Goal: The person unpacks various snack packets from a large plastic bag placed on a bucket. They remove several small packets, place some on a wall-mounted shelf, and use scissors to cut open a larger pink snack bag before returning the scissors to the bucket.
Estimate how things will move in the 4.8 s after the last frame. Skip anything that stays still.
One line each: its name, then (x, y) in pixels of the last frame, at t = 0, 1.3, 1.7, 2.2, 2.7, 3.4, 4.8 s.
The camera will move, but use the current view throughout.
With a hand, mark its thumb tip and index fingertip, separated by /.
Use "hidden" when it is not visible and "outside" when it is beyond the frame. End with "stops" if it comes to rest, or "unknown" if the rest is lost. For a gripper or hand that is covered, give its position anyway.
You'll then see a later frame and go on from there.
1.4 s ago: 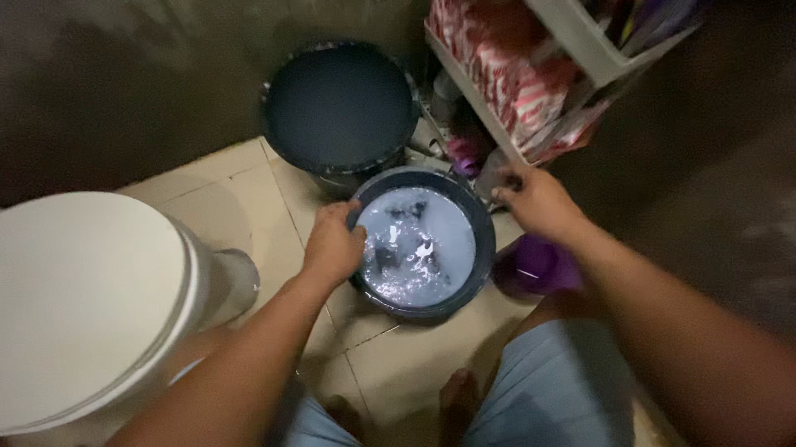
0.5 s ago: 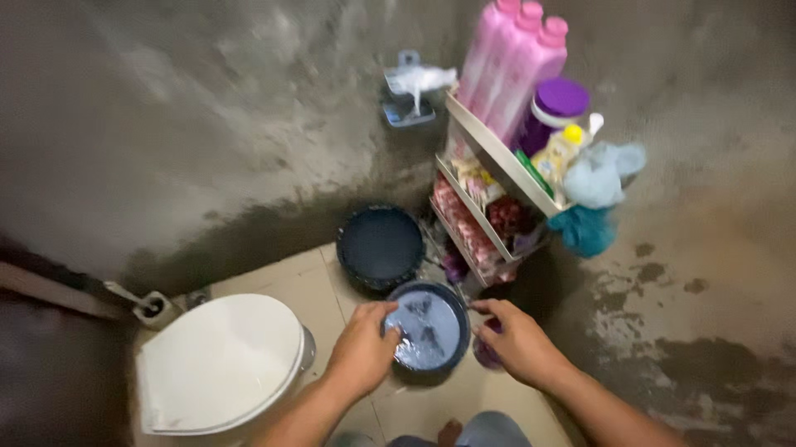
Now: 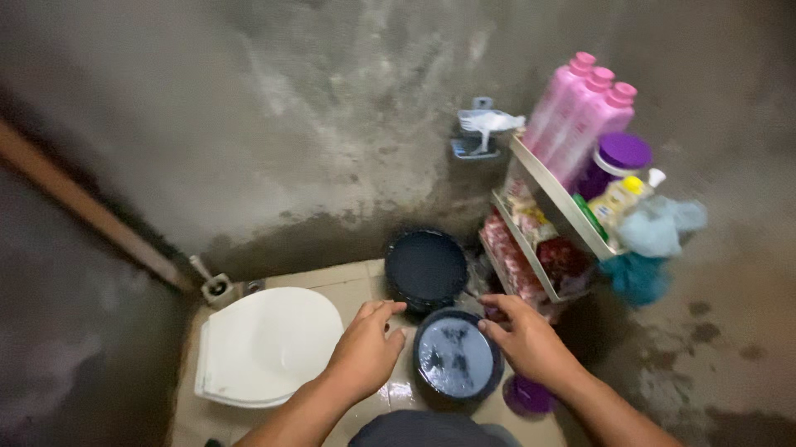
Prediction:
left hand: (401, 334)/(401, 305) outside outside unknown
right hand: (481, 325)/(485, 301) outside outside outside outside unknown

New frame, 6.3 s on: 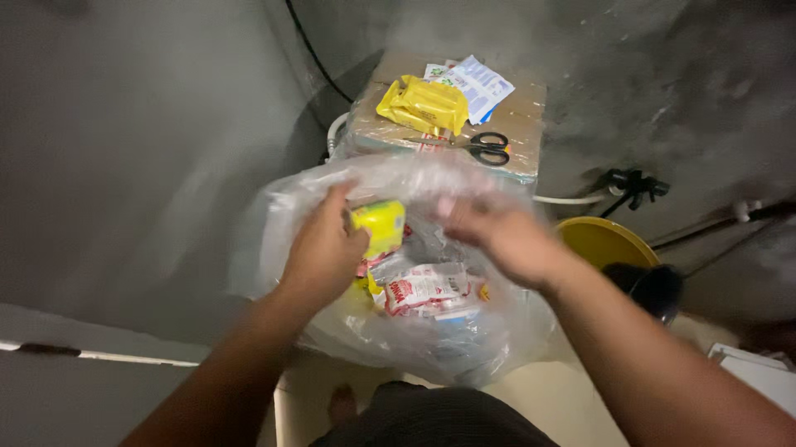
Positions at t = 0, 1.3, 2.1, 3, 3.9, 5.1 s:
large clear plastic bag: (404, 267) (416, 270) (419, 265) (410, 257) (389, 245) (393, 231)
yellow wrapped sponge: (378, 227) (414, 233) (414, 220) (338, 253) (315, 246) hidden
strip of pink Wings sachets: (366, 241) (366, 241) (366, 241) (366, 241) (350, 212) (334, 227)
left hand: (359, 238)/(352, 189) (346, 293)/(350, 276) (356, 324)/(345, 282) (302, 254)/(316, 231) (279, 226)/(278, 188) (285, 211)/(292, 156)
right hand: (451, 208)/(450, 197) (425, 242)/(438, 208) (421, 228)/(442, 184) (326, 271)/(335, 236) (331, 244)/(344, 233) (346, 252)/(327, 202)

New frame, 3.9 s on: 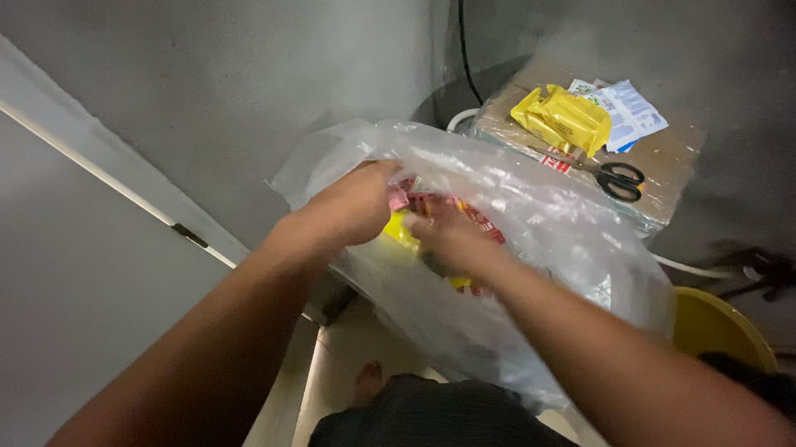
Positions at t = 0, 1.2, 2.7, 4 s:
large clear plastic bag: (479, 255) (489, 243) (489, 232) (475, 263)
strip of pink Wings sachets: (445, 209) (423, 220) (408, 190) (494, 247)
left hand: (384, 198)/(394, 162) (395, 186)/(420, 135) (386, 158)/(415, 103) (379, 243)/(416, 196)
right hand: (418, 233)/(430, 227) (428, 246)/(427, 192) (357, 227)/(361, 199) (484, 207)/(498, 160)

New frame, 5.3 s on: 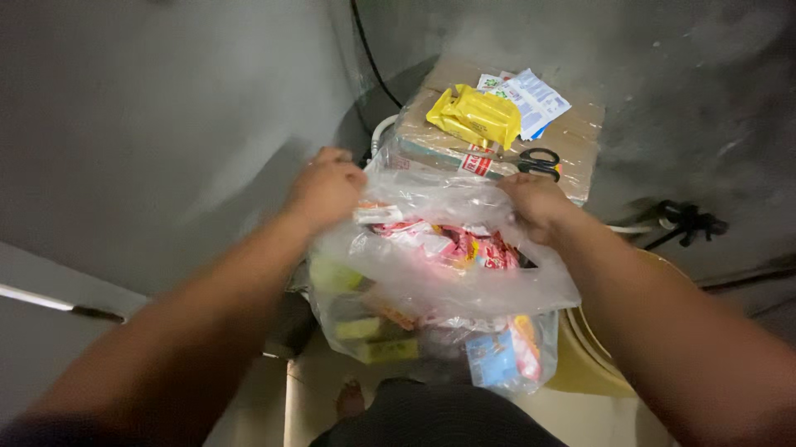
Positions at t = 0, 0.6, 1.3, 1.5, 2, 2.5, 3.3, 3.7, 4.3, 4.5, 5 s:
large clear plastic bag: (438, 276) (429, 288) (433, 286) (433, 289) (442, 290) (441, 288) (441, 284) (441, 294) (434, 296) (426, 287) (427, 295)
left hand: (362, 175)/(365, 169) (371, 205)/(352, 214) (397, 290)/(411, 244) (371, 338)/(402, 277) (395, 352)/(392, 337) (386, 315)/(386, 323) (374, 319)/(359, 300) (410, 311)/(411, 254) (374, 313)/(388, 239) (364, 304)/(376, 238) (382, 312)/(387, 240)
right hand: (495, 181)/(491, 184) (499, 262)/(500, 215) (517, 251)/(514, 226) (517, 331)/(527, 241) (493, 339)/(478, 301) (488, 401)/(478, 389) (503, 369)/(504, 345) (489, 382)/(526, 314) (498, 387)/(549, 315) (491, 353)/(535, 288) (502, 380)/(538, 315)

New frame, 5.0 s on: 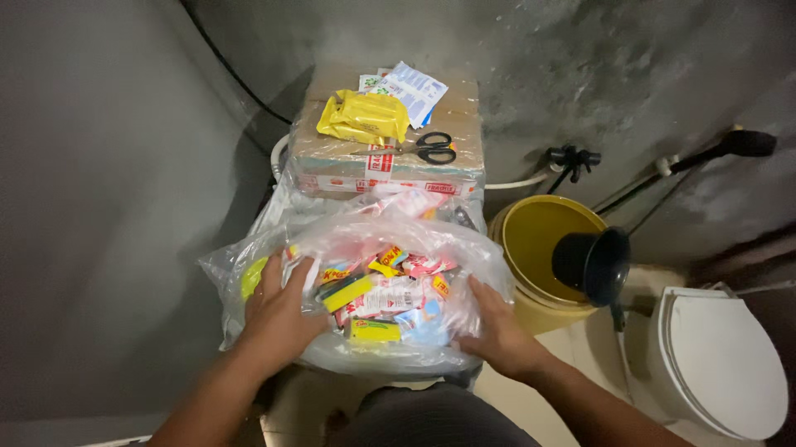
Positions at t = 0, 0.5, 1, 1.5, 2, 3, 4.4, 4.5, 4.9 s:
large clear plastic bag: (367, 292) (393, 288) (390, 280) (411, 263) (405, 271) (395, 287) (349, 285) stops
left hand: (327, 324)/(310, 253) (355, 276)/(359, 239) (342, 232)/(355, 222) (329, 204)/(346, 183) (363, 243)/(378, 213) (351, 273)/(357, 245) (341, 289)/(338, 262) (332, 290)/(330, 266) (322, 291)/(314, 267)
right hand: (458, 344)/(473, 274) (465, 287)/(466, 234) (481, 266)/(472, 233) (483, 260)/(482, 230) (468, 280)/(465, 233) (454, 279)/(450, 253) (434, 237)/(429, 216) (425, 213)/(418, 190) (373, 130)/(376, 75)

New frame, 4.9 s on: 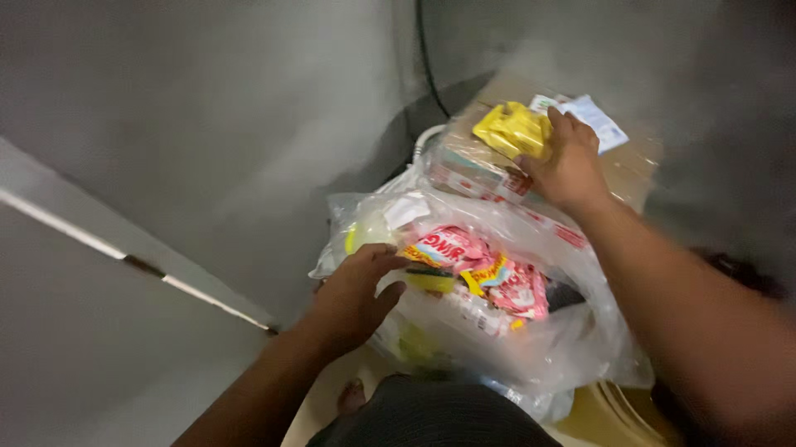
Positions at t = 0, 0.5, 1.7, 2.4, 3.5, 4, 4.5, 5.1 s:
yellow soft packet: (514, 130) (501, 124) (432, 250) (426, 254) (444, 237) hidden hidden hidden
left hand: (403, 287)/(406, 262) (400, 281)/(403, 257) (412, 274)/(404, 241) (400, 277)/(394, 235) (409, 96)/(412, 68) outside outside outside
right hand: (518, 161)/(549, 110) (503, 156)/(528, 108) (434, 285)/(443, 223) (432, 289)/(444, 240) (454, 156)/(463, 122) outside outside outside

